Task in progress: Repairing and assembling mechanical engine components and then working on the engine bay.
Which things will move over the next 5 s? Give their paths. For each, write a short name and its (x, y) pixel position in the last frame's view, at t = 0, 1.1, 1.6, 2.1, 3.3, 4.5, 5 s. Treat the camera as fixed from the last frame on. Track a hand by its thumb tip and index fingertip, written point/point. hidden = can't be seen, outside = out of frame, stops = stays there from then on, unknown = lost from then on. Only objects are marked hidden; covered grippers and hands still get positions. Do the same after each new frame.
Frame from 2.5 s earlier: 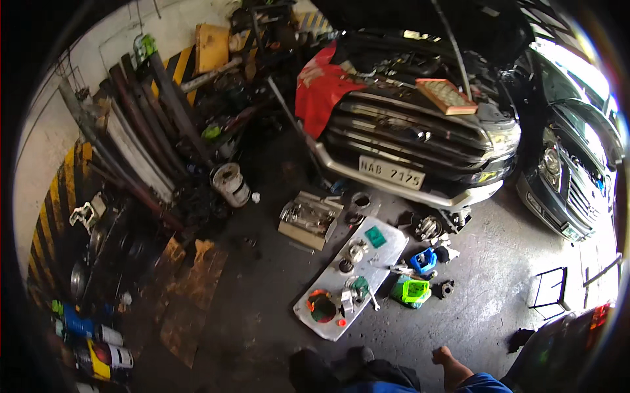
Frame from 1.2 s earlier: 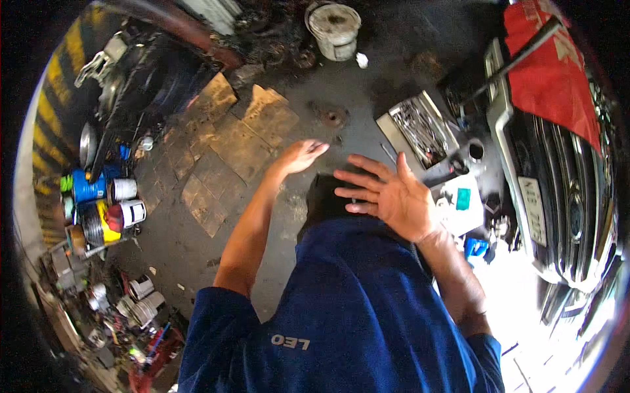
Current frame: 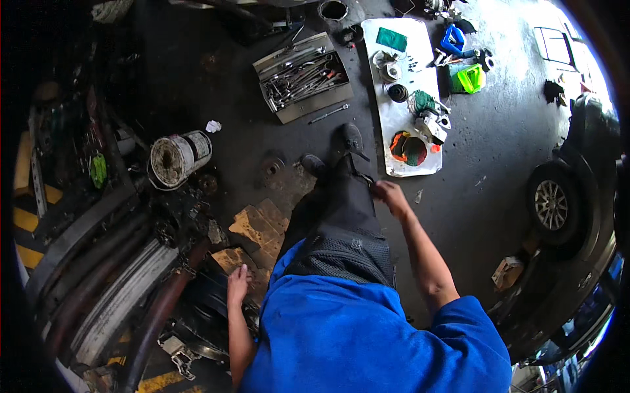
white, red and dark rag: hidden (378, 184) (290, 145) (306, 144) hidden hidden hidden
left hand: (247, 264)/(252, 270) (255, 220)/(253, 218) (286, 132)/(285, 104) (286, 117)/(307, 104) (254, 247)/(249, 240) (239, 80)/(233, 77) (252, 97)/(248, 90)
right hand: (378, 182)/(372, 184) (399, 183)/(392, 183) (300, 157)/(274, 140) (329, 146)/(318, 116) (354, 172)/(356, 176) outside/(184, 385) outside

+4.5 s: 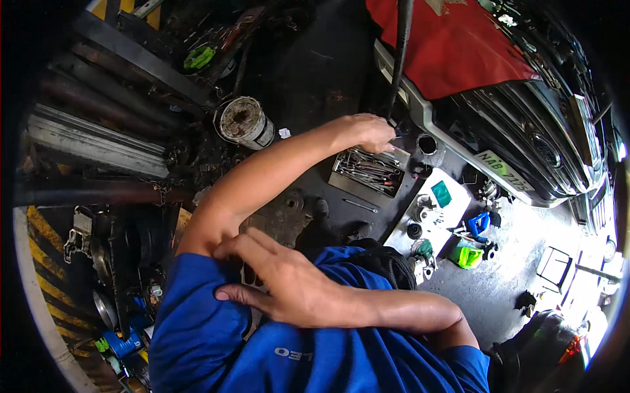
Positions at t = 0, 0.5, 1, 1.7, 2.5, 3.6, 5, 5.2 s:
left hand: (391, 152)/(384, 145) (390, 166)/(384, 158) (472, 179)/(470, 165) (444, 200)/(447, 189) (395, 185)/(388, 178) outside/(347, 0) (503, 15)/(501, 17) (513, 35)/(512, 36)
right hand: (227, 291)/(228, 253) (241, 296)/(253, 314) (307, 251)/(266, 280) (324, 255)/(284, 282) (367, 317)/(315, 351) (498, 33)/(501, 36) (492, 39)/(501, 39) (492, 38)/(500, 38)

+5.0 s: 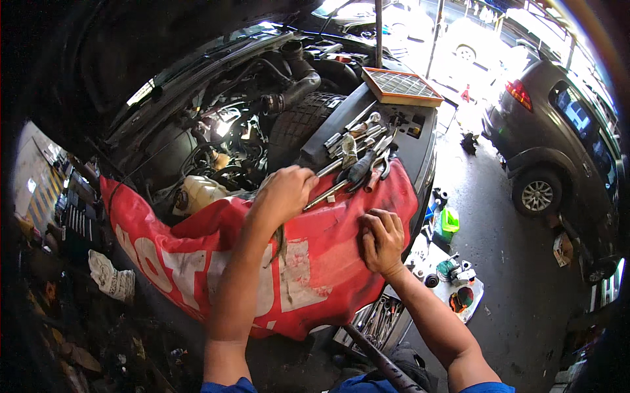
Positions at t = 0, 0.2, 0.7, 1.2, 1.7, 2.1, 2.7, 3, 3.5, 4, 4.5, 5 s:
black-handled screwdriver: (361, 167) (361, 167) (361, 167) (361, 167) (361, 167) (361, 167) (365, 168) (353, 156) (352, 158) (359, 154) stops
chrome ratchet wrench: (348, 152) (348, 152) (348, 152) (348, 152) (341, 160) (349, 154) (364, 144) (364, 144) (364, 144) hidden hidden hidden
left hand: (317, 179)/(309, 178) (342, 175)/(329, 169) (371, 140)/(367, 138) (335, 151)/(332, 150) (329, 170)/(323, 165) (337, 164)/(335, 154) (371, 175)/(350, 164) (351, 161)/(339, 155) (351, 153)/(332, 149) (361, 147)/(340, 142) (372, 141)/(376, 140) (377, 139)/(377, 135)

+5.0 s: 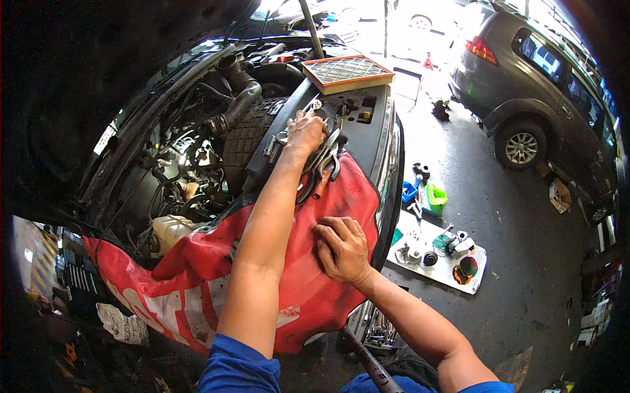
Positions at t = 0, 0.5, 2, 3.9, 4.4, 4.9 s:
long thin dark strip: (309, 104) hidden hidden (303, 121) hidden hidden
left hand: (325, 136)/(325, 131) (334, 135)/(335, 120) (332, 128)/(328, 118) (322, 44)/(328, 47) unknown
right hand: (322, 243)/(320, 226) (322, 243)/(320, 225) (320, 242)/(320, 227) (321, 243)/(320, 226) (313, 242)/(319, 230) (455, 323)/(454, 321)

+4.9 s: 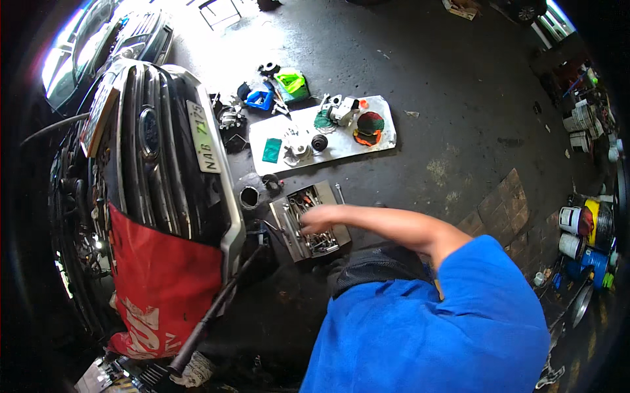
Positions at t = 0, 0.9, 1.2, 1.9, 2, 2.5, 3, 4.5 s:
long thin dark strip: hidden hidden hidden hidden hidden (432, 15) hidden (334, 87)
left hand: outside (406, 127)/(392, 136) (408, 78)/(398, 84) (470, 34)/(467, 42) (470, 31)/(466, 39) (444, 7)/(451, 12) (384, 41)/(388, 46) (325, 108)/(327, 114)
right hand: (303, 235)/(311, 227) (488, 123)/(480, 132) (507, 77)/(502, 84) (482, 21)/(480, 27) (477, 13)/(475, 20) outside (352, 1)/(351, 2) (335, 87)/(340, 87)

